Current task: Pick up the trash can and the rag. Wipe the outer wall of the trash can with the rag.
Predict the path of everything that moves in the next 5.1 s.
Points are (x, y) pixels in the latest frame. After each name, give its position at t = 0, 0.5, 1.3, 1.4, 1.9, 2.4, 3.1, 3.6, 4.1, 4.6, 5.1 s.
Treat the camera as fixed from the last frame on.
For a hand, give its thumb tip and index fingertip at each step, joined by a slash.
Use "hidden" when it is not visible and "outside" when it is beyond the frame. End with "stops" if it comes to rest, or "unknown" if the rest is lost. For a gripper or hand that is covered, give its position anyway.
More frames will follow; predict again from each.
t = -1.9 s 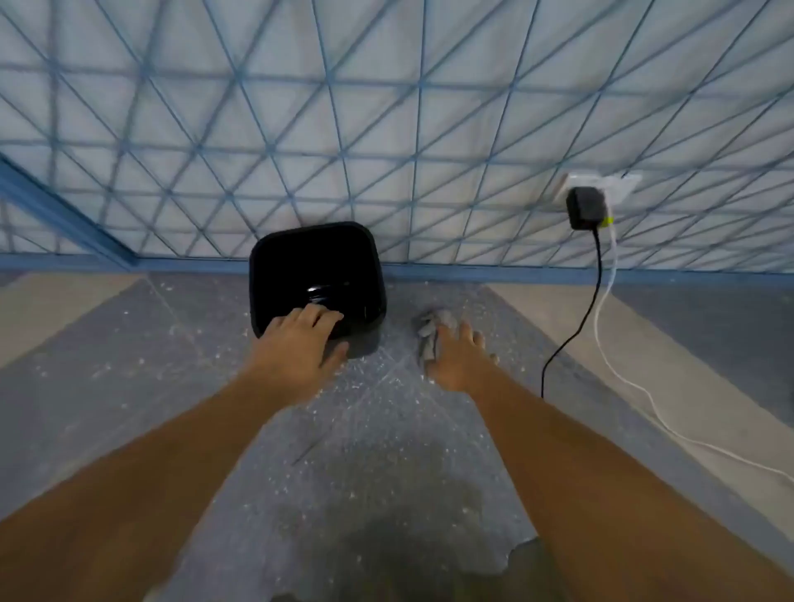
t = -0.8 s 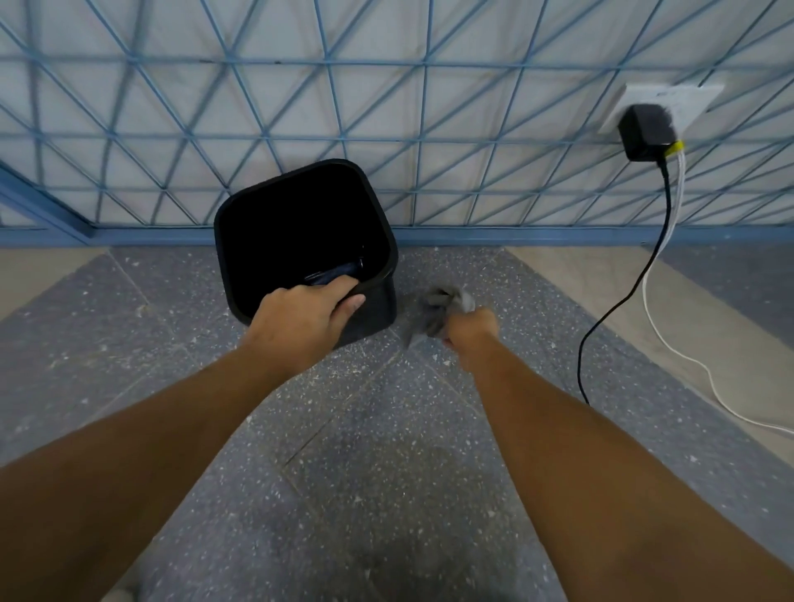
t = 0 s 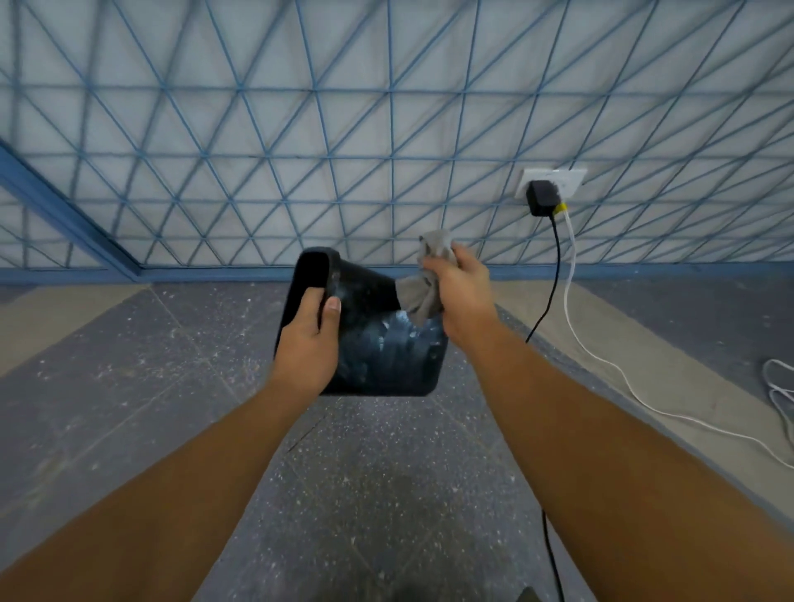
black plastic trash can: (363, 326) (423, 363) (374, 357) (372, 358) (391, 341) (395, 357) (350, 399) (369, 388) (362, 394) (315, 361) (304, 394)
gray rag: (426, 276) (385, 280) (492, 58) (499, 78) (313, 349) (293, 357) (263, 393) (241, 454) (214, 455) (192, 447) (124, 588)
left hand: (330, 298)/(334, 291) (314, 307)/(352, 310) (221, 303)/(283, 291) (211, 304)/(283, 313) (223, 289)/(307, 345) (244, 309)/(296, 286) (185, 289)/(273, 317) (109, 346)/(255, 363) (93, 339)/(211, 407) (27, 319)/(168, 333) outside/(96, 403)
right hand: (425, 266)/(423, 261) (347, 292)/(363, 298) outside outside (307, 369)/(299, 299) (291, 365)/(270, 263) (261, 395)/(230, 332) (215, 448)/(223, 401) (221, 463)/(180, 401) (173, 436)/(170, 379) (97, 595)/(72, 493)

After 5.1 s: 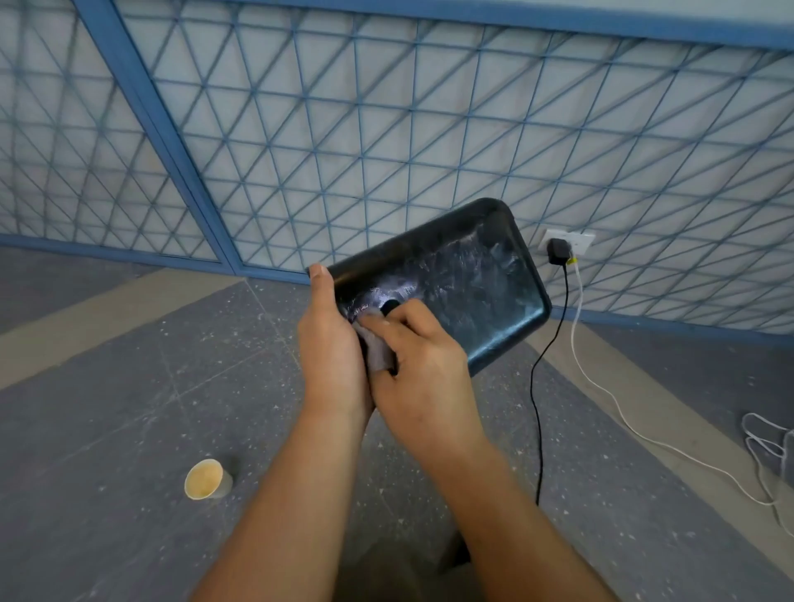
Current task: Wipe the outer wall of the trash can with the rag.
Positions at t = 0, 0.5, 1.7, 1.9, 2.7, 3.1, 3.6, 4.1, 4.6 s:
black plastic trash can: (432, 300) (434, 294) (427, 294) (421, 290) (405, 283) (405, 275) (406, 268) (393, 265) (380, 264)
gray rag: (376, 343) (382, 335) (387, 318) (395, 350) (416, 355) (419, 350) (420, 351) (406, 346) (406, 334)
left hand: (321, 266)/(378, 282) (325, 266)/(376, 279) (339, 281)/(391, 293) (324, 280)/(367, 288) (315, 281)/(352, 281) (308, 286)/(348, 277) (308, 293)/(347, 279) (297, 298)/(333, 280) (297, 315)/(331, 286)
right hand: (374, 338)/(364, 310) (375, 326)/(364, 311) (387, 313)/(377, 297) (390, 339)/(380, 328) (409, 340)/(396, 335) (415, 335)/(404, 334) (417, 339)/(408, 335) (400, 330)/(394, 329) (401, 317)/(394, 317)

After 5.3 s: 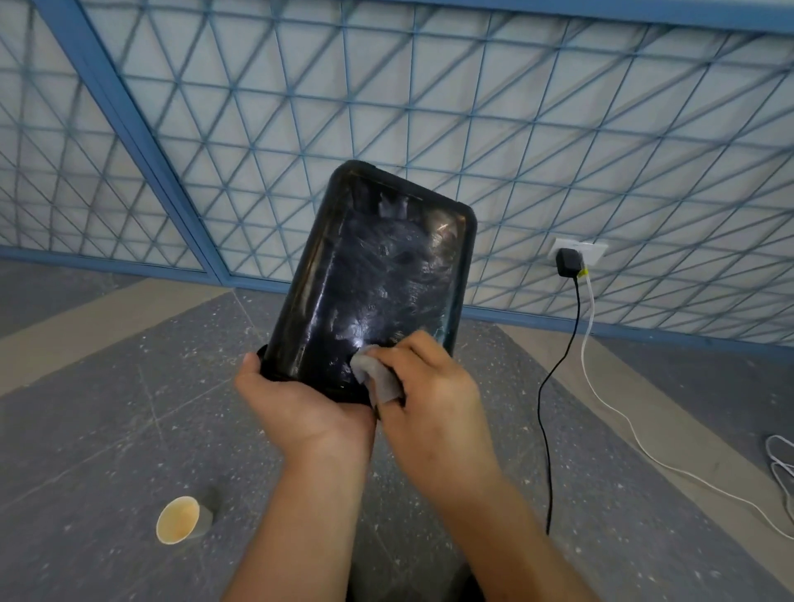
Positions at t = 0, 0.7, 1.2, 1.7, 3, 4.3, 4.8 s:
black plastic trash can: (373, 283) (419, 346) (420, 371) (425, 380) (438, 347) (423, 365) (420, 360)
gray rag: (376, 375) (384, 380) (420, 341) (402, 363) (443, 328) (463, 320) (444, 324)
left hand: (264, 344)/(306, 312) (323, 303)/(368, 311) (338, 299)/(359, 327) (356, 300)/(375, 336) (360, 298)/(395, 309) (373, 316)/(383, 347) (400, 322)/(396, 361)
right hand: (368, 356)/(361, 357) (376, 361)/(367, 353) (425, 329)/(408, 320) (399, 345)/(382, 341) (445, 313)/(435, 305) (470, 306)/(450, 307) (448, 306)/(431, 313)

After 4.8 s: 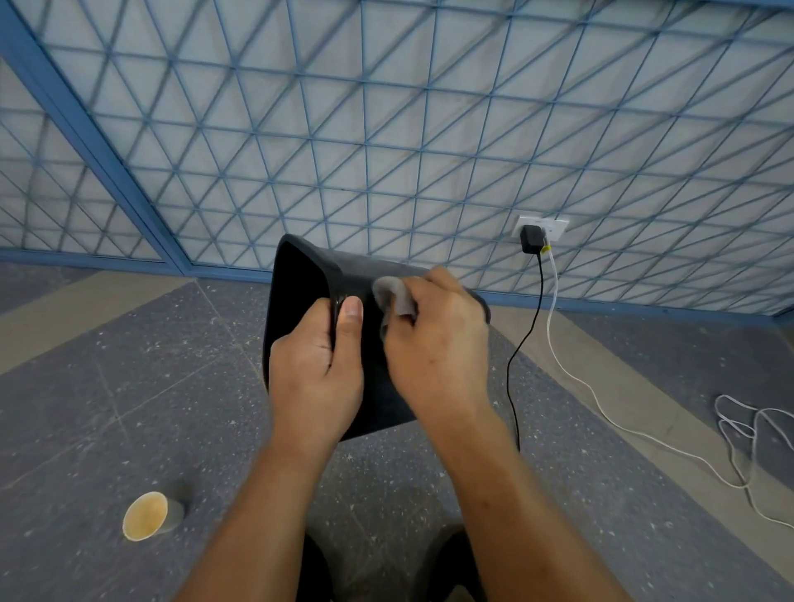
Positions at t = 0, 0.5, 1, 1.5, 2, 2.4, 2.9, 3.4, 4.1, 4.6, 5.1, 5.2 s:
black plastic trash can: (370, 338) (378, 343) (382, 354) (383, 349) (390, 352) (384, 354) (380, 335) (369, 333) (368, 325) (353, 314) (329, 307) (338, 314)
gray rag: (393, 300) (361, 304) (396, 300) (482, 299) (473, 307) (358, 332) (373, 320) (375, 321) (371, 344) (375, 343) (332, 402) (322, 380)
left hand: (346, 300)/(347, 341) (331, 298)/(341, 341) (319, 291)/(330, 335) (321, 290)/(335, 331) (328, 285)/(340, 330) (294, 283)/(319, 320) (278, 279)/(310, 314) (274, 278)/(305, 321) (261, 280)/(305, 291) (233, 281)/(278, 302) (206, 295)/(244, 294) (218, 290)/(255, 288)
right hand: (395, 282)/(380, 290) (357, 294)/(340, 289) (397, 282)/(384, 291) (493, 292)/(488, 310) (479, 296)/(468, 307) (352, 313)/(350, 303) (372, 303)/(370, 297) (375, 309)/(373, 294) (369, 333)/(362, 316) (374, 328)/(364, 318) (318, 386)/(307, 386) (314, 363)/(302, 351)

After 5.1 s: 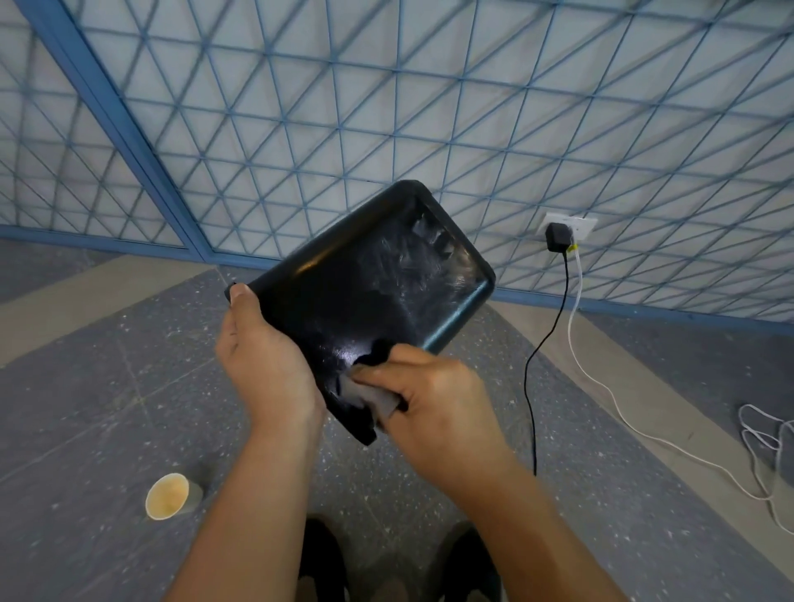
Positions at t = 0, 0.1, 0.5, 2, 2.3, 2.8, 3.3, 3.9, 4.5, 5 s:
black plastic trash can: (365, 299) (373, 306) (373, 301) (391, 306) (388, 313) (396, 332) (399, 350) (420, 324) (393, 302) (378, 273)
gray rag: (368, 395) (358, 372) (399, 386) (454, 347) (462, 330) (431, 343) (446, 344) (415, 353) (387, 357) (416, 342)
left hand: (245, 283)/(282, 283) (257, 277)/(292, 277) (252, 282)/(289, 284) (258, 295)/(278, 314) (302, 280)/(317, 281) (366, 299)/(373, 281) (405, 342)/(384, 295) (360, 287)/(374, 296) (287, 284)/(328, 310) (274, 274)/(313, 286)
right hand: (356, 378)/(343, 378) (352, 354)/(339, 342) (396, 371)/(375, 372) (445, 336)/(440, 325) (463, 324)/(460, 304) (435, 345)/(424, 316) (450, 344)/(440, 323) (413, 352)/(412, 330) (384, 347)/(382, 334) (415, 325)/(411, 318)

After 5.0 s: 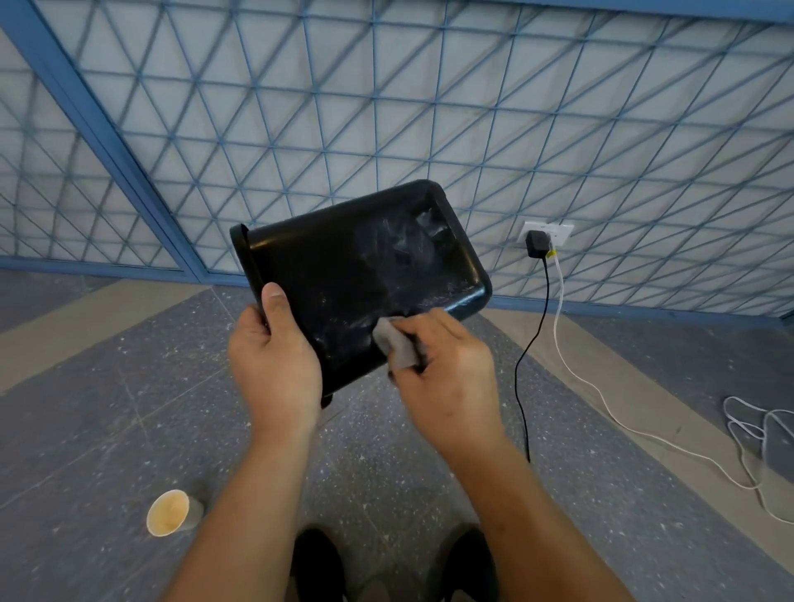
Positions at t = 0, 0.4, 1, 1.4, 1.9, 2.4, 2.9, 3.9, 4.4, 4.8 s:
black plastic trash can: (359, 283) (367, 279) (385, 288) (399, 273) (383, 275) (372, 274) (376, 281) (386, 273) (407, 273) (398, 277)
gray rag: (396, 344) (421, 344) (413, 363) (415, 341) (437, 323) (393, 338) (497, 301) (475, 306) (381, 333) (424, 321)
left hand: (263, 288)/(300, 297) (254, 296)/(302, 316) (286, 305)/(329, 314) (313, 284)/(350, 285) (292, 281)/(330, 296) (273, 276)/(313, 295) (281, 273)/(318, 286) (302, 275)/(328, 304) (311, 276)/(333, 313) (324, 276)/(346, 314)
right hand: (393, 328)/(390, 322) (420, 330)/(414, 319) (411, 345)/(410, 336) (412, 327)/(407, 326) (434, 307)/(426, 305) (392, 324)/(388, 321) (499, 287)/(492, 285) (475, 291)/(468, 296) (379, 319)/(372, 313) (426, 302)/(419, 317)

